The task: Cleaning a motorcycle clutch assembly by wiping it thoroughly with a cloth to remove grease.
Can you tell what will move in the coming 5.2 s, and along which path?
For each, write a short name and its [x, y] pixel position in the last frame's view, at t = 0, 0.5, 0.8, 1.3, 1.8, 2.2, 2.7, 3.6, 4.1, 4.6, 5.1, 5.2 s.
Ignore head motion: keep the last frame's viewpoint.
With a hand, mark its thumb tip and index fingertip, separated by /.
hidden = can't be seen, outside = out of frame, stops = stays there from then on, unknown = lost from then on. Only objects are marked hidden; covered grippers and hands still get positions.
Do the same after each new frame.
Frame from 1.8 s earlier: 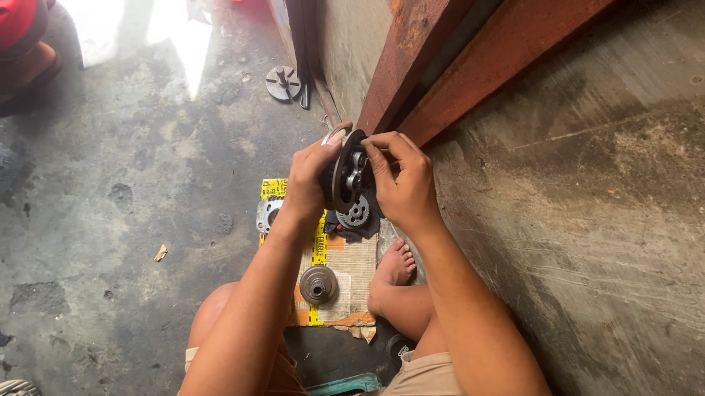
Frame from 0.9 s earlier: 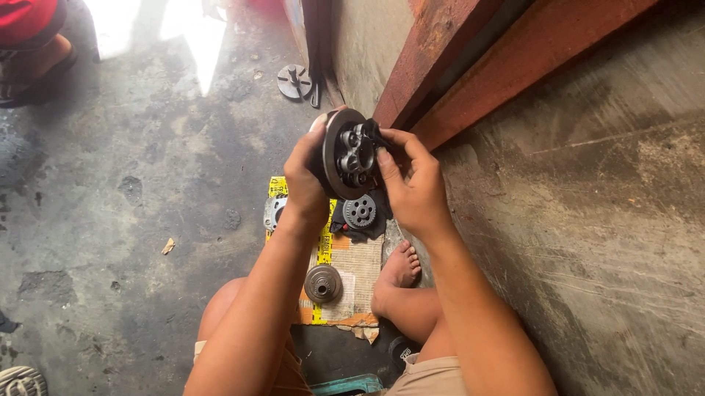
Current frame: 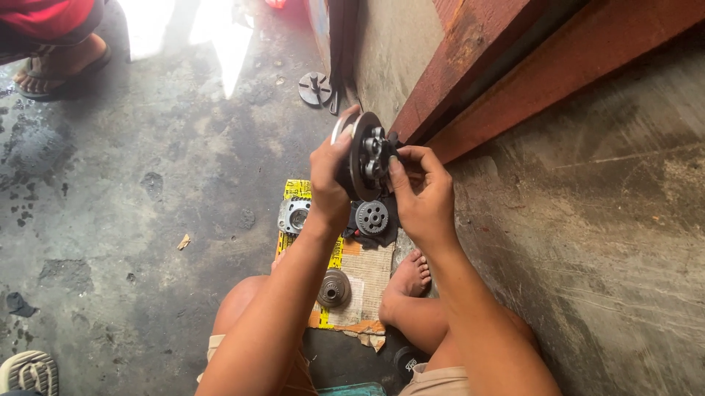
round metal clutch assembly: [363, 156] [362, 154] [355, 147] [366, 152] [363, 151] [360, 151] [346, 144] [342, 144] [341, 142] [338, 149] [288, 152] [285, 153]
small black cloth: [391, 151] [395, 154] [407, 166] [408, 152] [404, 151] [403, 153] [388, 159] [381, 168] [376, 174] [390, 155] [310, 152] [305, 149]
left hand: [345, 134]/[365, 110] [340, 135]/[360, 107] [317, 129]/[339, 104] [331, 133]/[357, 106] [324, 131]/[349, 106] [321, 127]/[344, 111] [301, 127]/[328, 116] [301, 128]/[325, 118] [299, 125]/[325, 118] [295, 126]/[320, 113] [241, 134]/[278, 122] [239, 132]/[276, 122]
right hand: [392, 163]/[392, 157] [402, 160]/[398, 163] [426, 155]/[417, 159] [413, 160]/[409, 152] [408, 163]/[408, 151] [408, 164]/[409, 156] [392, 174]/[394, 166] [379, 187]/[376, 178] [378, 194]/[376, 181] [394, 168]/[414, 155] [311, 178]/[309, 154] [306, 177]/[306, 145]

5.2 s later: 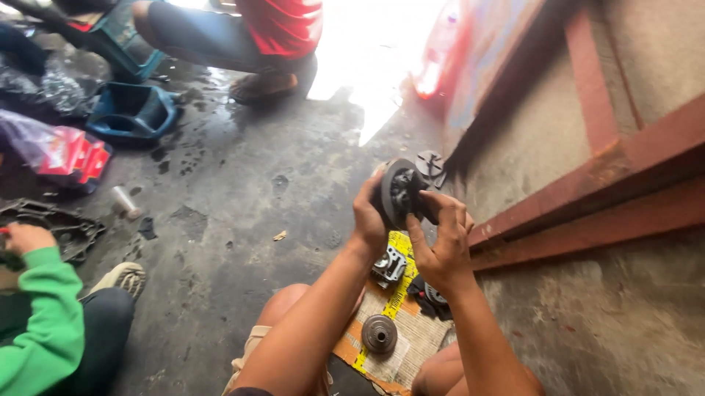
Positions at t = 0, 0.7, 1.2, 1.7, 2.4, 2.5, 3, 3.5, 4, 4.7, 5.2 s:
round metal clutch assembly: [400, 194] [394, 199] [408, 201] [430, 210] [421, 207] [425, 208] [437, 211] [421, 213] [421, 205] [413, 198] [418, 196]
small black cloth: [419, 196] [410, 195] [476, 186] [466, 199] [440, 210] [445, 213] [460, 211] [534, 211] [499, 208] [450, 215] [446, 213]
left hand: [374, 167]/[402, 169] [372, 174]/[396, 163] [383, 178]/[404, 170] [417, 185]/[434, 172] [415, 188]/[435, 178] [412, 186]/[436, 180] [428, 190]/[450, 181] [385, 177]/[443, 170] [384, 176]/[420, 166] [377, 175]/[414, 172] [390, 178]/[417, 174]
right hand: [411, 218]/[420, 193] [403, 212]/[416, 188] [466, 197]/[476, 201] [452, 207]/[470, 213] [427, 234]/[442, 210] [429, 231]/[446, 208] [451, 227]/[462, 201] [544, 218]/[554, 211] [498, 226]/[515, 212] [438, 237]/[449, 218] [420, 246]/[436, 216]

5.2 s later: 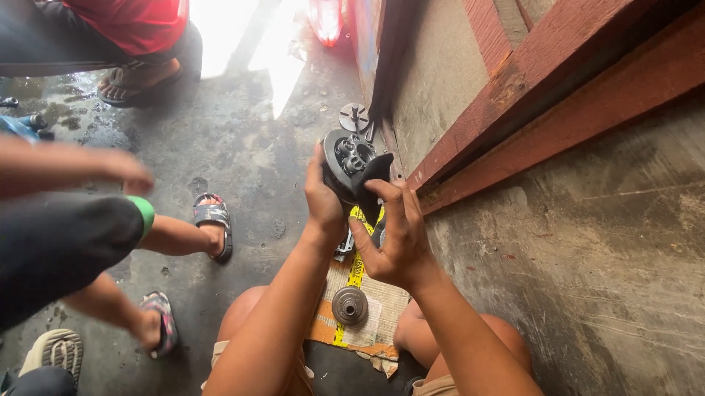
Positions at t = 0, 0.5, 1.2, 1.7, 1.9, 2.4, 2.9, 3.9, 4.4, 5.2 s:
round metal clutch assembly: [349, 163] [344, 163] [371, 169] [364, 174] [348, 165] [348, 162] [366, 161] [347, 167] [347, 164] [366, 173]
small black cloth: [372, 177] [363, 179] [400, 162] [396, 167] [384, 172] [362, 189] [378, 179] [379, 179] [400, 175] [387, 181]
left hand: [314, 150]/[343, 140] [330, 141]/[335, 124] [381, 173]/[369, 135] [354, 160]/[364, 124] [320, 149]/[340, 124] [325, 154]/[344, 134] [369, 160]/[358, 133] [310, 152]/[332, 138] [303, 148]/[327, 133] [356, 167]/[374, 129]
right hand: [353, 218]/[362, 183] [342, 233]/[349, 192] [395, 182]/[396, 150] [402, 170]/[383, 170] [381, 176]/[373, 182] [353, 209]/[347, 191] [373, 192]/[369, 170] [381, 184]/[374, 184] [399, 187]/[396, 175] [378, 195]/[385, 177]

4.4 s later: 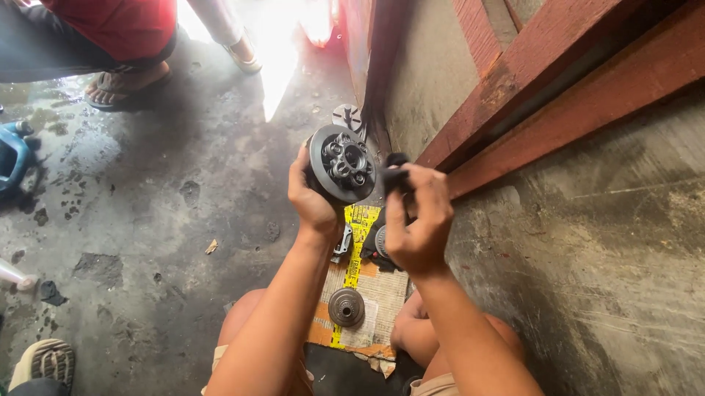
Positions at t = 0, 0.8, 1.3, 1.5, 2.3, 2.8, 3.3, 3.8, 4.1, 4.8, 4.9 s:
round metal clutch assembly: [343, 164] [362, 173] [354, 173] [353, 170] [364, 179] [365, 180] [355, 176] [354, 178] [358, 178] [360, 180] [362, 184]
small black cloth: [394, 175] [381, 181] [381, 177] [419, 168] [391, 182] [388, 184] [387, 175] [380, 182] [413, 171] [419, 187] [412, 196]
left hand: [299, 148]/[323, 134] [351, 167]/[369, 130] [317, 148]/[348, 133] [308, 152]/[337, 141] [349, 165]/[372, 141] [357, 165]/[376, 139] [334, 151]/[360, 143] [332, 146]/[357, 152] [326, 144]/[351, 151] [331, 148]/[351, 160] [336, 146]/[359, 159]
right hand: [394, 186]/[391, 175] [373, 194]/[380, 177] [373, 192]/[377, 185] [410, 171]/[416, 168] [393, 184]/[393, 172] [391, 190]/[393, 173] [387, 191]/[382, 177] [373, 211]/[371, 193] [423, 157]/[402, 158] [422, 163]/[430, 171] [426, 156]/[432, 168]

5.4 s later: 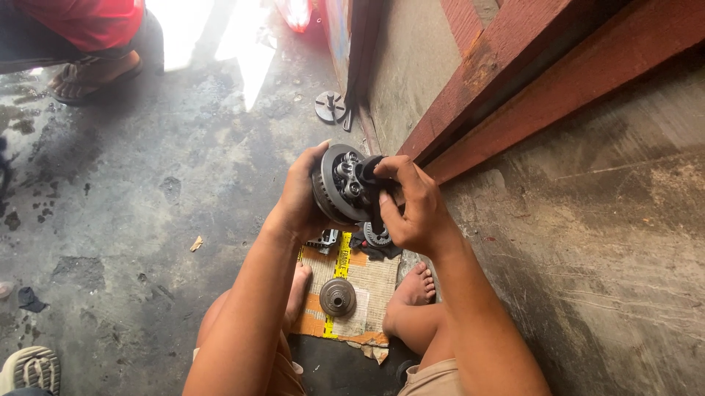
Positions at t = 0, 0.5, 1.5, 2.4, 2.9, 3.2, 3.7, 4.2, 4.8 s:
round metal clutch assembly: [345, 185] [343, 188] [341, 188] [337, 176] [341, 169] stops
small black cloth: [372, 176] [370, 186] [371, 172] [362, 167] [366, 154] [366, 152] [367, 159] [368, 154] [363, 169]
left hand: [322, 135]/[355, 164] [326, 142]/[351, 171] [326, 142]/[349, 172] [315, 132]/[344, 160] [314, 133]/[352, 150] [307, 139]/[344, 146] [312, 138]/[340, 145] [302, 147]/[333, 146] [307, 140]/[330, 148]
right hand: [385, 193]/[374, 175] [392, 201]/[370, 180] [372, 188]/[362, 182] [394, 199]/[358, 167] [381, 213]/[356, 155] [372, 217]/[351, 152] [381, 210]/[358, 163] [376, 213]/[351, 165] [375, 212]/[350, 151]

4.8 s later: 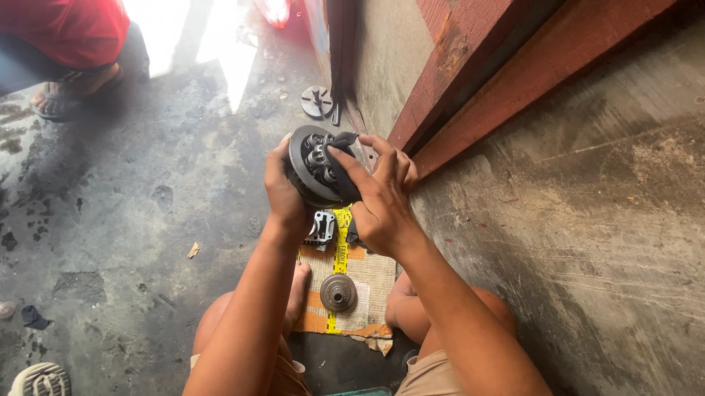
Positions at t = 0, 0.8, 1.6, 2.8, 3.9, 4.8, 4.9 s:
round metal clutch assembly: [319, 166] [318, 164] [321, 160] [337, 172] [327, 172] stops
small black cloth: [344, 166] [348, 173] [350, 168] [383, 142] [346, 149] stops
left hand: [282, 142]/[307, 148] [279, 142]/[307, 144] [287, 136]/[315, 143] [295, 130]/[339, 155] [303, 128]/[338, 154] [313, 135]/[330, 146] [312, 137]/[330, 146]
right hand: [360, 208]/[328, 149] [362, 213]/[331, 164] [359, 205]/[344, 153] [384, 147]/[365, 155] [354, 168]/[349, 170] stops

